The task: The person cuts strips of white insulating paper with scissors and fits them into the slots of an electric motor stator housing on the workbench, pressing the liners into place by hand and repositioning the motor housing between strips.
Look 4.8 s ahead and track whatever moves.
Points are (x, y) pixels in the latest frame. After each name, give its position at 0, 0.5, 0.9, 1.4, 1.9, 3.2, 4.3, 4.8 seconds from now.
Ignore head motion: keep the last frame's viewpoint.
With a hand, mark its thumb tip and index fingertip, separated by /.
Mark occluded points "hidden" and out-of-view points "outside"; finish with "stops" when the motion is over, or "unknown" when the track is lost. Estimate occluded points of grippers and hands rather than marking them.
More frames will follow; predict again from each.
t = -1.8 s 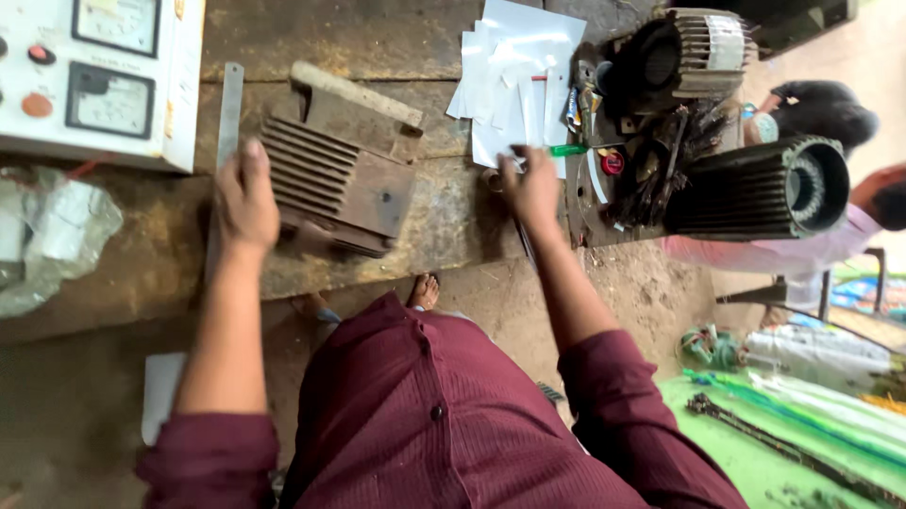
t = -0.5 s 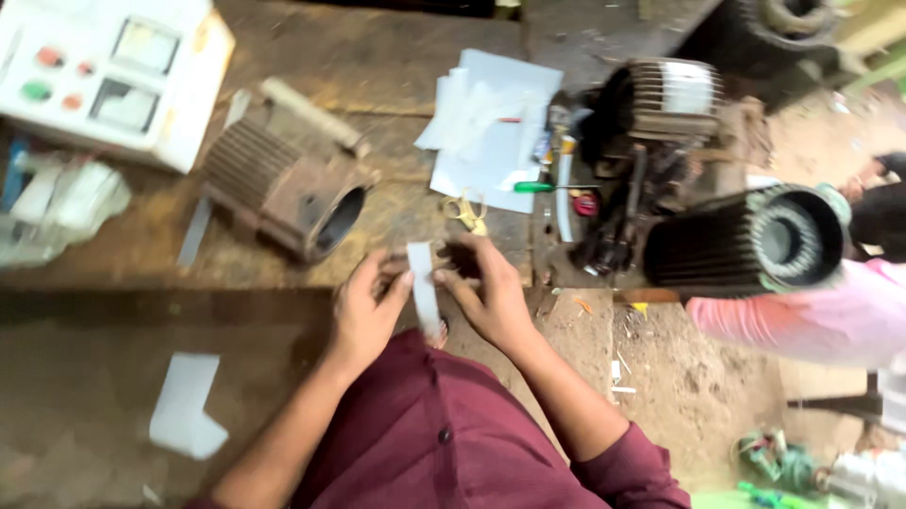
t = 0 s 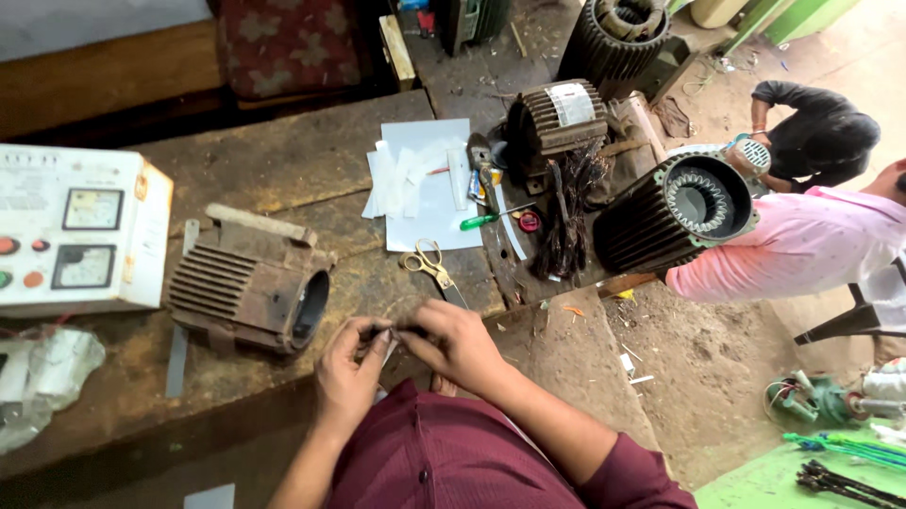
brass-handled scissors: (436, 273) (436, 273) (436, 273) (436, 273) (436, 273) (436, 273) (430, 295) (430, 292)
white insulating paper strip: (391, 344) (346, 353) (350, 356) (334, 353) (340, 361) (367, 345) (365, 299) (365, 298)
left hand: (384, 335)/(382, 321) (348, 338)/(349, 329) (344, 344)/(343, 339) (329, 377)/(327, 347) (335, 358)/(341, 342) (358, 341)/(357, 331) (394, 341)/(398, 306) (399, 321)/(405, 302)
right hand: (404, 341)/(405, 328) (350, 351)/(363, 338) (357, 353)/(363, 345) (339, 368)/(342, 358) (354, 355)/(362, 347) (375, 349)/(377, 343) (413, 299)/(416, 289) (412, 288)/(421, 282)

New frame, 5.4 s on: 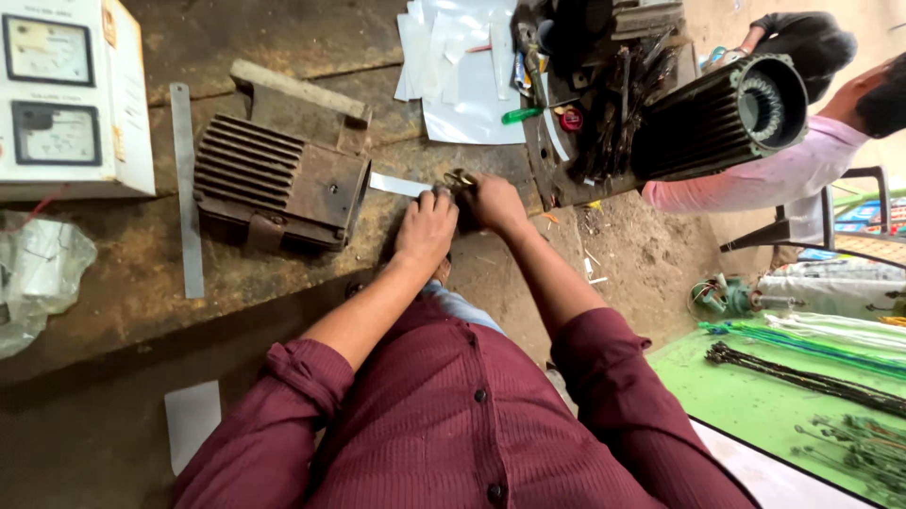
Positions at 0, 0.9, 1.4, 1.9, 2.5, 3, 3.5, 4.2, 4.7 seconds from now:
brass-handled scissors: (470, 189) (487, 221) (470, 204) (471, 203) (494, 168) stops
white insulating paper strip: (406, 187) (447, 232) (405, 191) (405, 192) (398, 199) (428, 230) (370, 205) hidden hidden
left hand: (446, 216)/(451, 200) (444, 205)/(438, 202) (447, 221)/(448, 206) (438, 238)/(444, 206) (449, 214)/(465, 201) (409, 223)/(405, 216) (352, 277)/(345, 263) (330, 326)/(324, 314) (325, 340)/(320, 326)
right hand: (459, 184)/(463, 174) (451, 219)/(457, 211) (458, 201)/(470, 198) (455, 204)/(455, 193) (479, 165)/(494, 145) (434, 244)/(430, 215) (374, 216)/(371, 199) (348, 195)/(350, 176) (360, 205)/(359, 188)

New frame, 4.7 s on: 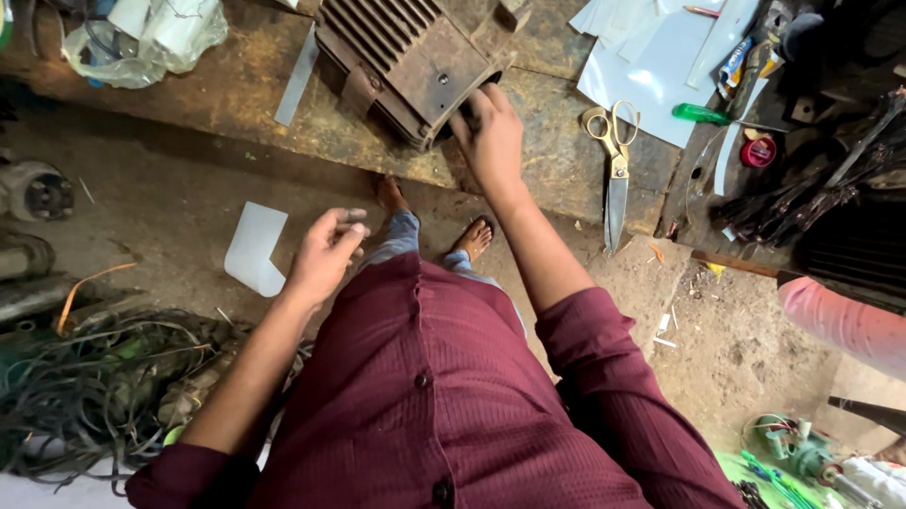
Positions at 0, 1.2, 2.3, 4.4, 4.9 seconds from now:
rusty finned motor stator housing: (411, 59) (421, 38) (450, 66) (395, 43) (395, 43)
left hand: (357, 228)/(362, 214) (357, 46)/outside (343, 74)/(350, 37) (477, 152)/(467, 131) (496, 183)/(501, 168)
right hand: (456, 119)/(465, 100) (474, 103)/(476, 101) (517, 109)/(513, 102) (479, 184)/(478, 172) (514, 202)/(526, 191)

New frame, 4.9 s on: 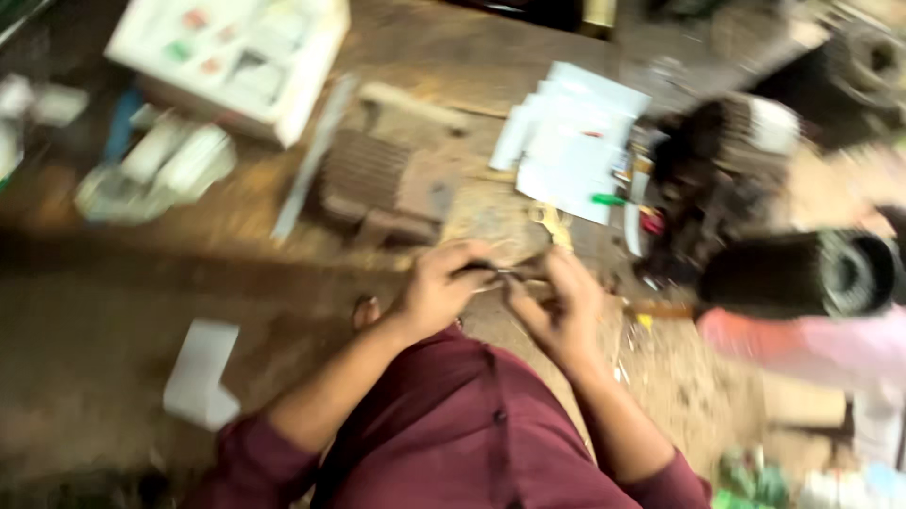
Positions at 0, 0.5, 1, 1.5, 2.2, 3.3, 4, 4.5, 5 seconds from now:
brass-handled scissors: (555, 230) (555, 230) (555, 230) (555, 230) (555, 230) (556, 228) (540, 253) (552, 272) (585, 251)
white insulating paper strip: (503, 273) (430, 295) (431, 285) (425, 263) (433, 289) (472, 213) (479, 222) (523, 217) (545, 266)
left hand: (488, 270)/(492, 258) (450, 254)/(449, 246) (429, 277)/(435, 264) (416, 266)/(423, 239) (446, 272)/(452, 264) (522, 233)/(522, 231) (503, 268)/(509, 246) (533, 271)/(537, 267) (546, 236)/(537, 226)
right hand: (509, 282)/(518, 272) (462, 272)/(473, 260) (444, 290)/(451, 284) (476, 284)/(484, 268) (449, 291)/(462, 283) (550, 232)/(569, 210) (527, 242)/(529, 232) (529, 241)/(525, 253) (552, 241)/(556, 238)

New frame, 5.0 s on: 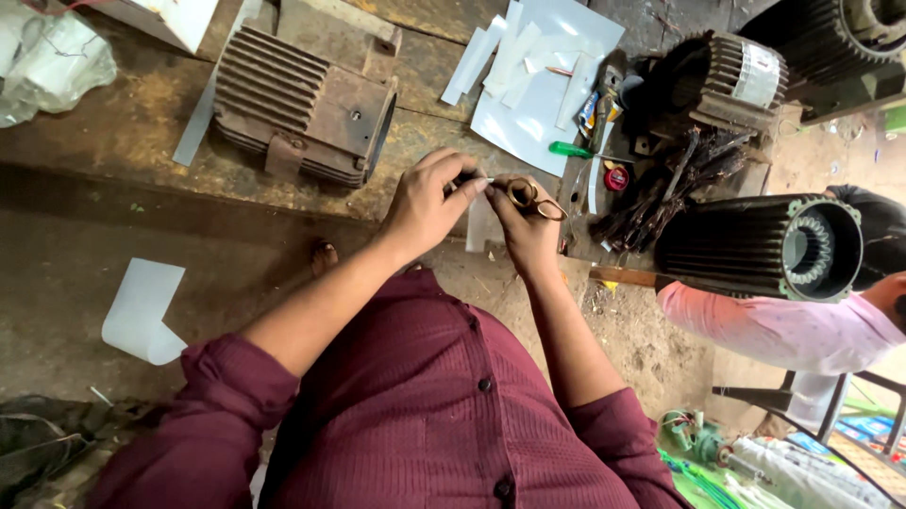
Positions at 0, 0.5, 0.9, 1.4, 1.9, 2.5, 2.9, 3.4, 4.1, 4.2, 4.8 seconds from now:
rusty finned motor stator housing: (306, 96) (306, 96) (306, 96) (306, 96) (306, 96) (306, 96) (306, 96) (306, 96) (300, 107) (296, 113) (291, 115)
brass-handled scissors: (527, 205) (539, 197) (495, 178) (490, 206) (503, 175) (508, 167) (506, 192) stops
white insulating paper strip: (480, 219) (485, 204) (411, 158) (417, 166) (419, 169) (401, 170) (468, 157) (440, 170) (392, 156) (377, 152) hidden
left hand: (480, 184)/(472, 172) (490, 174)/(487, 163) (458, 193)/(459, 184) (441, 211)/(450, 195) (449, 197)/(460, 178) (455, 186)/(470, 175) (455, 145)/(460, 130) (429, 165)/(431, 157) (333, 90)/(331, 56) (331, 94)/(326, 60) (332, 101)/(318, 62)
right hand: (492, 191)/(497, 188) (502, 182)/(515, 181) (479, 175)/(493, 161) (472, 191)/(474, 180) (481, 167)/(487, 155) (492, 160)/(505, 150) (465, 179)/(484, 147) (439, 187)/(451, 171) (384, 159)/(390, 142) (372, 156)/(377, 141) (356, 149)/(366, 134)

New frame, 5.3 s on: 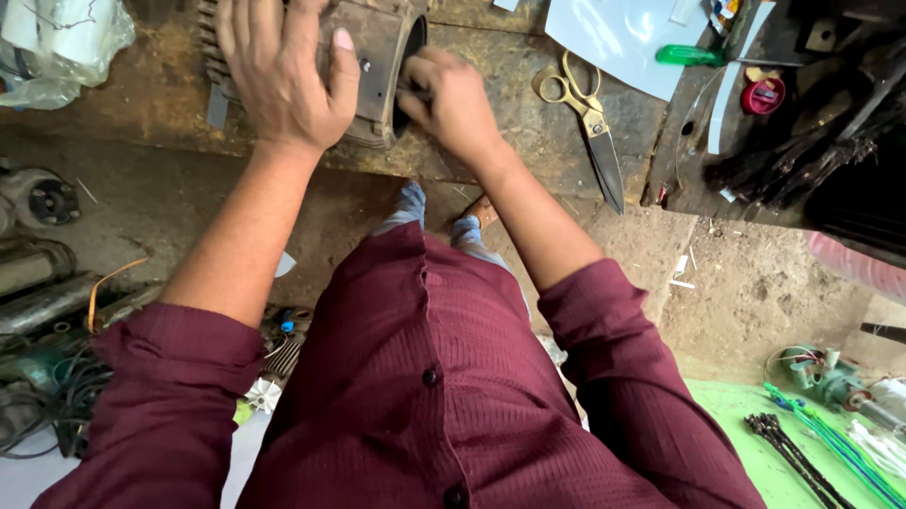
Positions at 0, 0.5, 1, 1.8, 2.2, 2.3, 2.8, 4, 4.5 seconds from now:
rusty finned motor stator housing: (319, 57) (316, 50) (299, 50) (375, 59) (417, 92) (400, 80) (303, 27) (317, 66) (317, 66)
white insulating paper strip: outside outside outside hidden hidden hidden outside (477, 331) (499, 393)
left hand: (340, 40)/outside (340, 43)/outside (339, 40)/outside (236, 39)/(228, 10) (272, 56)/(265, 47) (262, 61)/(258, 45) (223, 12)/outside (462, 237)/(464, 229) (517, 248)/(514, 231)
right hand: (408, 103)/(417, 86) (412, 103)/(416, 85) (416, 109)/(418, 82) (465, 138)/(467, 111) (504, 166)/(511, 153) (498, 138)/(502, 125) (500, 4)/outside (490, 261)/(497, 250) (538, 244)/(546, 236)

